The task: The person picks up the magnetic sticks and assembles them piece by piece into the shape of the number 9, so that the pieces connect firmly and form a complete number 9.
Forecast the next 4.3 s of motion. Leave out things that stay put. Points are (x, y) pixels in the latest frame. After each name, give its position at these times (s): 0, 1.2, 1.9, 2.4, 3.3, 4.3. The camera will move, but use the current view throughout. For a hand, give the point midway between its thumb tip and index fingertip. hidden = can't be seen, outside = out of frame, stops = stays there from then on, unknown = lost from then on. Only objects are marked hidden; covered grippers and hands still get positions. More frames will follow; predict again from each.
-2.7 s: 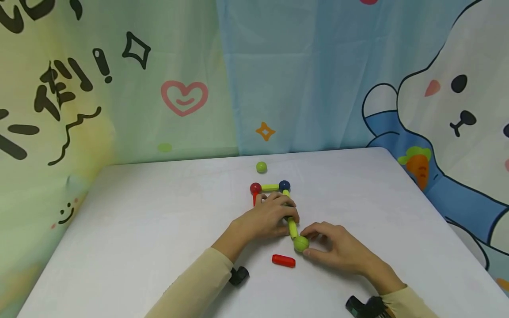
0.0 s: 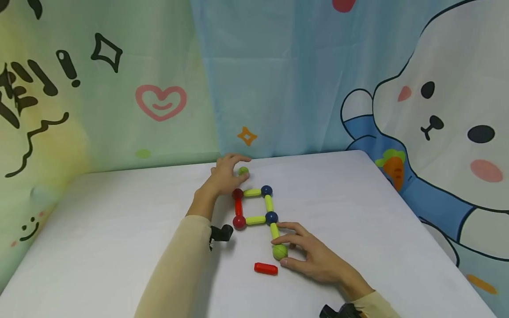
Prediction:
green magnetic ball: (243, 172) (242, 173) (242, 167) (245, 184) (234, 218) (227, 246)
left hand: (257, 168) (253, 176) (254, 168) (256, 185) (246, 220) (238, 249)

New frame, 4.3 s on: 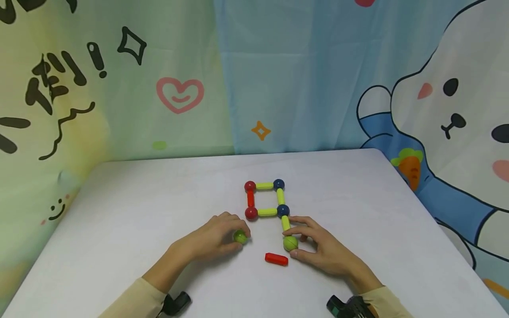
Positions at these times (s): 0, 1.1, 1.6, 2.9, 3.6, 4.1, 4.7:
red magnetic stick: (277, 259) (277, 259) (276, 259) (271, 250) (273, 244) stops
left hand: (251, 240) (273, 253) (277, 259) (277, 248) (279, 243) (277, 240) (262, 231)
right hand: (291, 240) (291, 240) (291, 240) (291, 240) (291, 239) (289, 241) (281, 242)

